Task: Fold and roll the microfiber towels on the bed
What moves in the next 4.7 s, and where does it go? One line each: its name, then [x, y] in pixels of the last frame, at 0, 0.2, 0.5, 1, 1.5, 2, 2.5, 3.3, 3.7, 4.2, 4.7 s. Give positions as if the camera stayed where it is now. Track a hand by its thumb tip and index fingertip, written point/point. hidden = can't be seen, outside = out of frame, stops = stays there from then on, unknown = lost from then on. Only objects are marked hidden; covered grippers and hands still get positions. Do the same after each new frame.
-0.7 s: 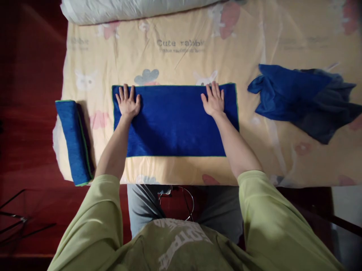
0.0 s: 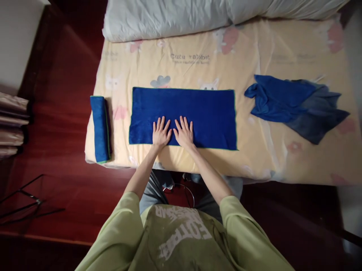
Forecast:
left hand: [171, 129]/[170, 120] [157, 132]/[153, 122] [148, 136]/[141, 126] [143, 138]/[136, 130] [141, 139]/[133, 131] [145, 141]/[137, 132] [180, 152]/[185, 145] [186, 142]/[183, 142] [187, 143]/[184, 144] [186, 143]/[182, 144] [178, 150]/[176, 149]
right hand: [174, 129]/[176, 120] [186, 130]/[189, 120] [211, 135]/[215, 127] [223, 139]/[229, 131] [223, 139]/[230, 131] [223, 139]/[229, 131] [222, 139]/[230, 131] [185, 94]/[183, 87] [182, 91]/[183, 86] [182, 94]/[183, 92] [185, 80]/[188, 75]

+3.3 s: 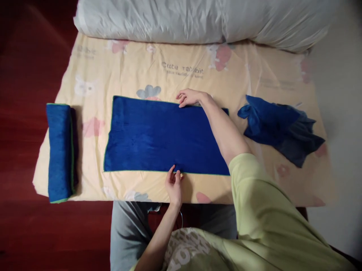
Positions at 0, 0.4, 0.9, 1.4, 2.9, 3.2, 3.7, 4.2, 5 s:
blue microfiber towel with green trim: [169, 137] [171, 136] [173, 136] [175, 143] hidden hidden hidden outside [172, 177]
left hand: [179, 170]/[175, 165] [180, 170]/[175, 168] [179, 171]/[173, 168] [170, 184]/[166, 180] unknown
right hand: [177, 110]/[176, 102] [174, 106]/[176, 101] [175, 110]/[175, 108] [181, 100]/[184, 93] unknown

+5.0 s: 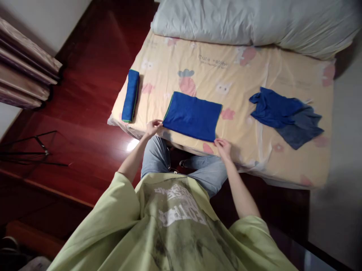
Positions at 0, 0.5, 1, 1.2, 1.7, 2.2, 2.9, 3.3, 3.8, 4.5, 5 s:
left hand: [164, 124]/[162, 122] [164, 128]/[163, 129] [161, 128]/[160, 130] [161, 129]/[160, 130] [160, 129]/[162, 128] [170, 111]/[168, 112] [171, 109]/[171, 107] [170, 109]/[170, 108] [170, 107]/[170, 102] [180, 102]/[178, 95] [175, 97]/[173, 94]
right hand: [214, 138]/[217, 140] [209, 140]/[212, 144] [211, 141]/[214, 145] [210, 142]/[213, 146] [210, 143]/[214, 146] [211, 121]/[215, 124] [216, 124]/[216, 121] [214, 126]/[216, 123] [212, 125]/[214, 120] [210, 110]/[215, 105] unknown

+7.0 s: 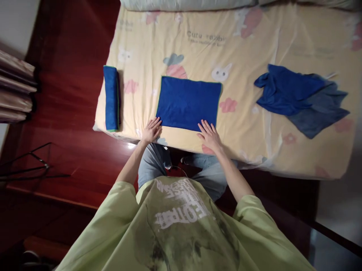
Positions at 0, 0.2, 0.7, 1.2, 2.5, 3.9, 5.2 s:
blue microfiber towel with green trim: [188, 104] [189, 104] [189, 102] [189, 100] [189, 98] [189, 99] [186, 117]
left hand: [161, 129]/[163, 120] [157, 127]/[161, 120] [155, 123]/[160, 119] [155, 115]/[157, 116] [155, 109]/[156, 112] [160, 118]/[165, 111] [155, 124]/[156, 122]
right hand: [199, 134]/[198, 124] [210, 134]/[205, 127] [210, 132]/[208, 126] [215, 122]/[214, 123] [219, 115]/[217, 119] [214, 125]/[208, 118] [211, 129]/[213, 131]

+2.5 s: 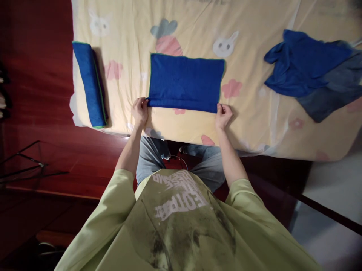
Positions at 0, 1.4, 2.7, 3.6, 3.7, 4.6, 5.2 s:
blue microfiber towel with green trim: [186, 83] [186, 83] [182, 106] [183, 105] [183, 106] [183, 99] [183, 98]
left hand: [146, 99]/[147, 102] [153, 110]/[158, 100] [147, 116]/[148, 114] [151, 127]/[156, 114] [150, 125]/[155, 113] [149, 103]/[148, 99] [151, 110]/[155, 102]
right hand: [220, 102]/[217, 106] [213, 113]/[207, 106] [210, 119]/[212, 121] [207, 130]/[204, 120] [208, 128]/[204, 119] [211, 106]/[215, 104] [213, 112]/[208, 105]

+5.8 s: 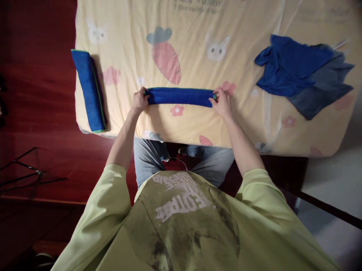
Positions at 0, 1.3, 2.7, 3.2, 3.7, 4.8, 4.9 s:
blue microfiber towel with green trim: [180, 96] [180, 87] [117, 139] [71, 95] [80, 98] [84, 95] [84, 95]
left hand: [148, 96]/[149, 91] [164, 96]/[165, 81] [108, 104]/[117, 101] [66, 60]/[74, 56] [76, 73]/[78, 60] [176, 124]/[175, 123] [175, 124]/[175, 123]
right hand: [209, 98]/[210, 92] [199, 99]/[197, 85] [143, 169]/[131, 174] [92, 137]/[85, 136] [104, 136]/[93, 134] [213, 141]/[210, 137] [221, 131]/[220, 128]

